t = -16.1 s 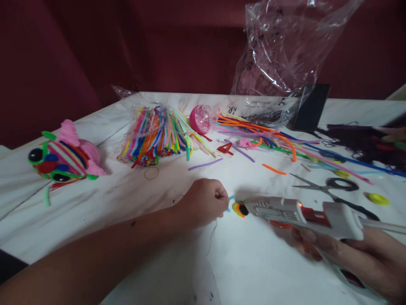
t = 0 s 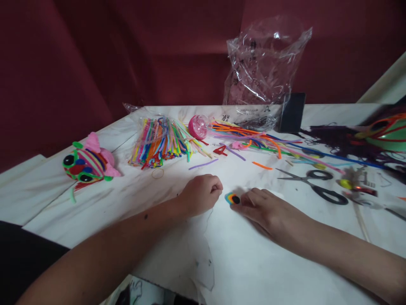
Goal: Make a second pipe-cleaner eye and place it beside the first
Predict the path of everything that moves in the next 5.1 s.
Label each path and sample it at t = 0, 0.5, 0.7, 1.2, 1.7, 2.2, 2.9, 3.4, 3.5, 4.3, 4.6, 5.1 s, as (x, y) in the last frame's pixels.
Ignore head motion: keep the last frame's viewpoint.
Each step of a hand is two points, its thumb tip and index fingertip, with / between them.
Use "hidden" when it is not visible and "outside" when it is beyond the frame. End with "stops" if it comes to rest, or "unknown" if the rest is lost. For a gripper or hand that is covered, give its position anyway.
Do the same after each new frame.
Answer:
short cream pipe cleaner: hidden hidden hidden hidden hidden (255, 166) (274, 183) (294, 180) (292, 173) (269, 184) (270, 185) (270, 178)
left hand: (217, 191)/(221, 195) (210, 176)/(215, 180) (202, 175)/(209, 177) (200, 154)/(198, 157) (211, 149)/(210, 154) (247, 164)/(244, 171) (284, 182)/(265, 189) (286, 168)/(276, 183) (275, 160)/(273, 178) (270, 181)/(262, 185) (271, 183)/(265, 187) (272, 175)/(264, 179)
right hand: (245, 213)/(230, 209) (279, 165)/(283, 179) (298, 148)/(300, 165) (318, 138)/(315, 145) (318, 138)/(320, 141) (281, 167)/(268, 158) (289, 186)/(277, 190) (303, 180)/(296, 192) (300, 179)/(292, 189) (284, 183)/(272, 175) (284, 185)/(273, 189) (284, 173)/(267, 172)

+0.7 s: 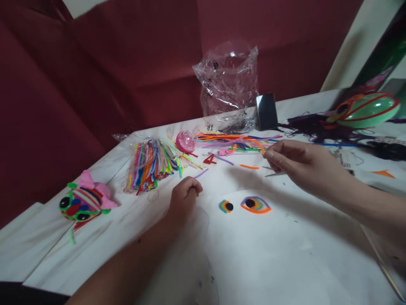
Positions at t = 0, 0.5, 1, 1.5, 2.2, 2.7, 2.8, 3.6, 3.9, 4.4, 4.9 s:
short cream pipe cleaner: hidden hidden hidden (237, 174) (251, 190) (262, 186) (259, 179) (247, 191) (248, 193) (248, 186) (246, 190)
left hand: (193, 192)/(200, 193) (187, 172)/(188, 175) (199, 163)/(199, 169) (229, 174)/(229, 181) (257, 188)/(245, 197) (250, 178)/(250, 191) (241, 172)/(248, 187) (248, 189)/(242, 193) (249, 190)/(245, 195) (247, 183)/(243, 187) (244, 188)/(241, 195)
right hand: (263, 155)/(272, 167) (282, 140)/(283, 146) (284, 139)/(286, 141) (256, 172)/(245, 166) (264, 190)/(257, 195) (270, 185)/(267, 196) (268, 184)/(264, 194) (258, 188)/(247, 183) (259, 191)/(252, 195) (257, 179)/(245, 180) (252, 191)/(253, 201)

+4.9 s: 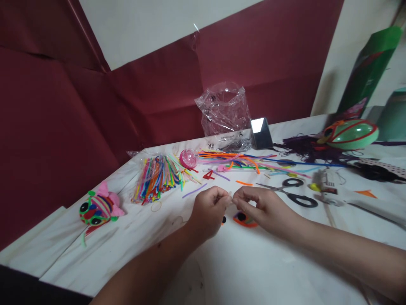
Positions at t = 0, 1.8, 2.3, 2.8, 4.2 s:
white hot glue gun: (336, 197) (261, 194) (264, 204) (266, 212) (268, 214)
short cream pipe cleaner: (231, 200) (209, 212) (211, 210) stops
left hand: (229, 198)/(227, 204) (208, 212)/(208, 213) (208, 212)/(209, 215) stops
right hand: (235, 200)/(238, 210) (261, 203)/(267, 218) unknown

